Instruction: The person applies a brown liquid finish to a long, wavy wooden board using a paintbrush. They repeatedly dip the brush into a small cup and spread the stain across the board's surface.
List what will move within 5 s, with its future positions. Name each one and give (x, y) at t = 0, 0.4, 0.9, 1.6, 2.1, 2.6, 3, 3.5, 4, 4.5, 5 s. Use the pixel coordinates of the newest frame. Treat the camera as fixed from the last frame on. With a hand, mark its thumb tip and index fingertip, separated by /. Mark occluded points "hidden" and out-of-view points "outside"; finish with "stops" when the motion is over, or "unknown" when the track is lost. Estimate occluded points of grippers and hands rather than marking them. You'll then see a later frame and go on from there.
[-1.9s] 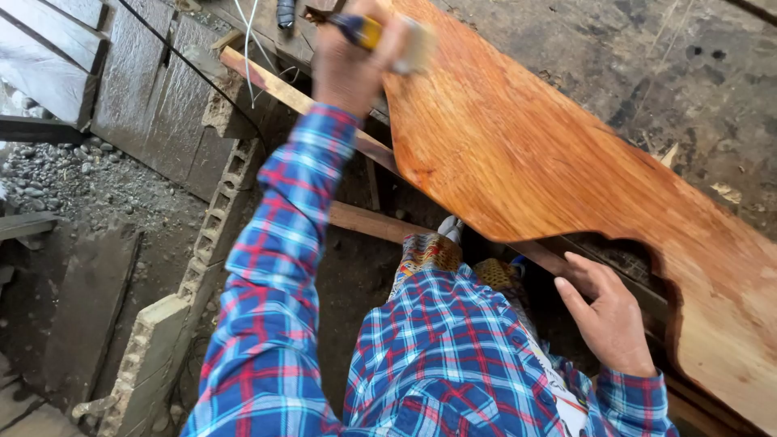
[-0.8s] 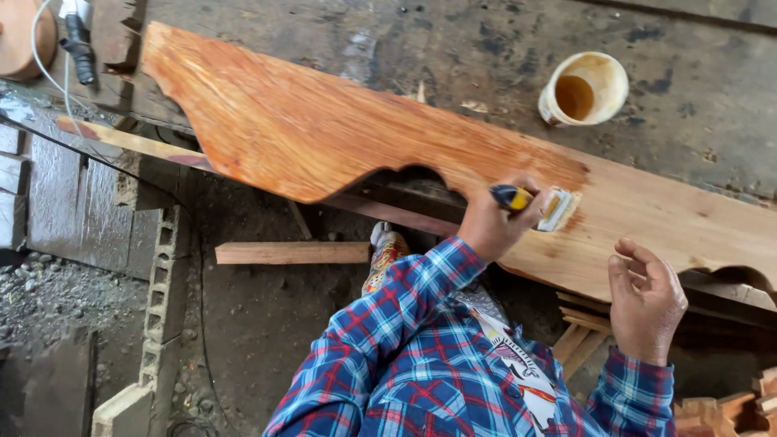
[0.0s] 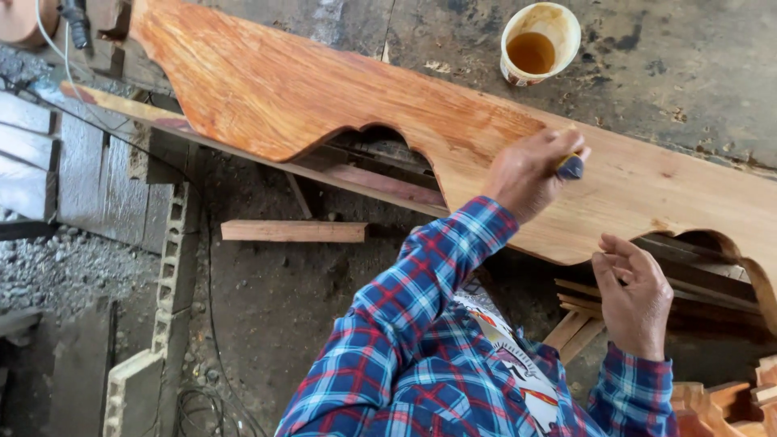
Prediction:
paintbrush with yellow and blue handle: (568, 163) (366, 67) (526, 182) (491, 189) (440, 168) (577, 287) (405, 157) (382, 181) (390, 197) (440, 184) (635, 258)
white plastic cup of wood stain: (538, 44) (538, 44) (538, 44) (538, 44) (538, 44) (538, 44) (538, 44) (538, 44) (541, 35) (579, 137) (633, 245)
left hand: (575, 154)/(580, 147) (369, 54)/(363, 59) (537, 182)/(543, 171) (488, 195)/(478, 196) (444, 161)/(440, 163) (576, 294)/(576, 292) (413, 146)/(413, 153) (369, 177)/(375, 177) (382, 192)/(382, 198) (438, 182)/(441, 176) (644, 250)/(633, 249)
right hand: (600, 256)/(604, 241) (581, 272)/(589, 259) (582, 275)/(592, 258) (699, 283)/(705, 260) (705, 269)/(705, 249) (678, 260)/(675, 243) (614, 185)/(657, 137) (516, 100)/(603, 24) (507, 65)/(563, 10) (546, 174)/(620, 109) (611, 272)/(682, 219)

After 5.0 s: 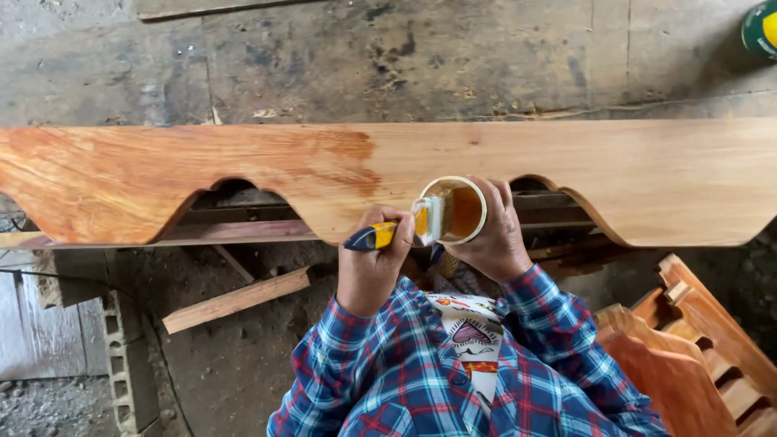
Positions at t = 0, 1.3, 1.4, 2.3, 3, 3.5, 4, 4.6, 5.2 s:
paintbrush with yellow and blue handle: (410, 226) (485, 238) (492, 239) (485, 240) (493, 252) (508, 242) (504, 240) (465, 227) (475, 229)
white plastic cup of wood stain: (453, 211) (499, 227) (501, 227) (499, 234) (489, 231) (505, 240) (509, 239) (503, 222) (477, 217)
left hand: (411, 217)/(408, 219) (491, 238)/(494, 237) (496, 239)/(496, 236) (484, 233)/(481, 233) (502, 253)/(503, 252) (523, 241)/(522, 245) (502, 230)/(500, 232) (450, 219)/(449, 224) (485, 227)/(483, 226)
right hand: (444, 241)/(465, 179) (495, 252)/(519, 195) (497, 253)/(523, 195) (495, 263)/(519, 203) (487, 256)/(512, 204) (499, 269)/(529, 215) (500, 268)/(532, 214) (489, 251)/(522, 193) (473, 247)/(497, 184)

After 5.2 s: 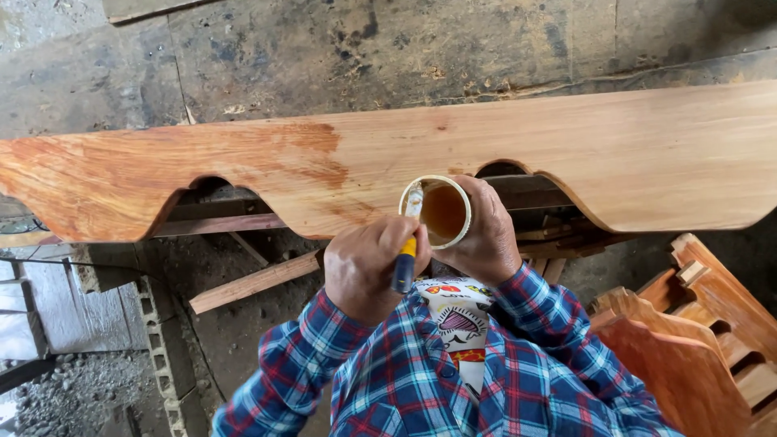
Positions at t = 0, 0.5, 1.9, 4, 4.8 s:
paintbrush with yellow and blue handle: (409, 233) (422, 220) (392, 167) (388, 209) (369, 228)
white plastic cup of wood stain: (436, 212) (424, 203) (477, 140) hidden hidden
left hand: (420, 229)/(416, 229) (410, 226)/(413, 224) (350, 174)/(368, 173) (396, 208)/(390, 205) (376, 240)/(374, 220)
right hand: (432, 243)/(450, 179) (424, 221)/(434, 178) (437, 184)/(478, 109) (608, 177)/(610, 185) (561, 225)/(574, 213)

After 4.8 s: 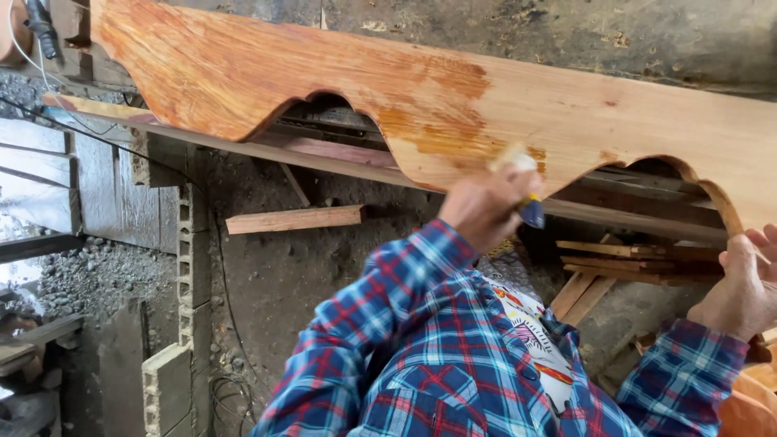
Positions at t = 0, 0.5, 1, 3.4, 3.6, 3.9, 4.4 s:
paintbrush with yellow and blue handle: (522, 182) (366, 113) (639, 183) (512, 213) (430, 188) (577, 215) (387, 182)
left hand: (525, 197)/(532, 175) (382, 101)/(373, 113) (649, 188)/(645, 183) (517, 209)/(515, 205) (437, 182)/(436, 187) (584, 213)/(586, 225) (394, 174)/(392, 179)
right hand: (741, 237)/(766, 226) outside outside outside unknown

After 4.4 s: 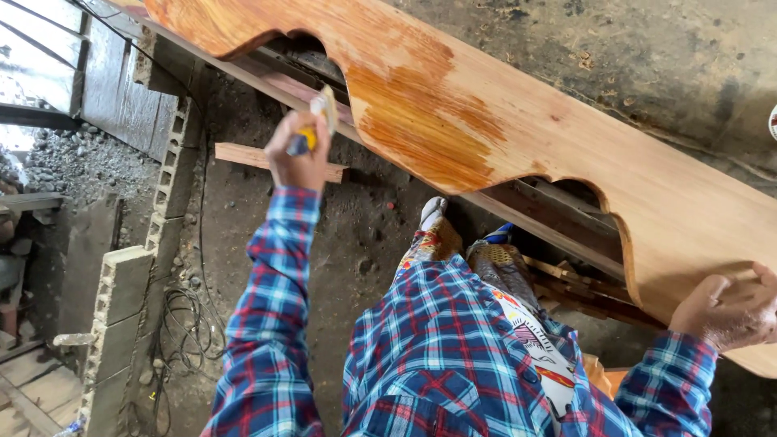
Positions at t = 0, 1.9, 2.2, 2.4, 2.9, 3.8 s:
paintbrush with yellow and blue handle: (314, 124) (545, 160) (529, 121) (410, 51) (614, 151) (572, 122)
left hand: (323, 119)/(320, 123) (553, 171)/(542, 156) (534, 118)/(537, 116) (425, 43)/(418, 48) (603, 159)/(620, 156) (575, 118)/(587, 96)
right hand: (731, 286)/(754, 268) (728, 281)/(754, 263) (726, 282)/(756, 267) (729, 281)/(753, 268) (725, 285)/(750, 269) (735, 283)/(737, 288)

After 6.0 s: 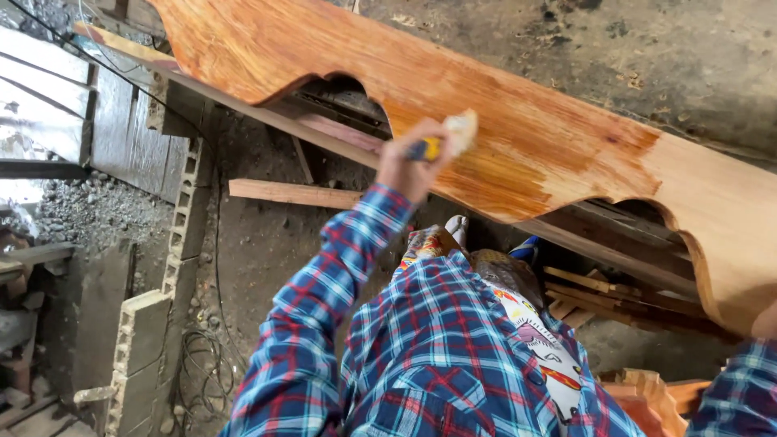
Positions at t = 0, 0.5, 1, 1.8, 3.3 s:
paintbrush with yellow and blue handle: (442, 142) (395, 92) (566, 193) (623, 225) (568, 216)
left hand: (452, 142)/(448, 135) (413, 88)/(412, 87) (564, 188)/(562, 189) (628, 220)/(625, 226) (573, 209)/(565, 219)

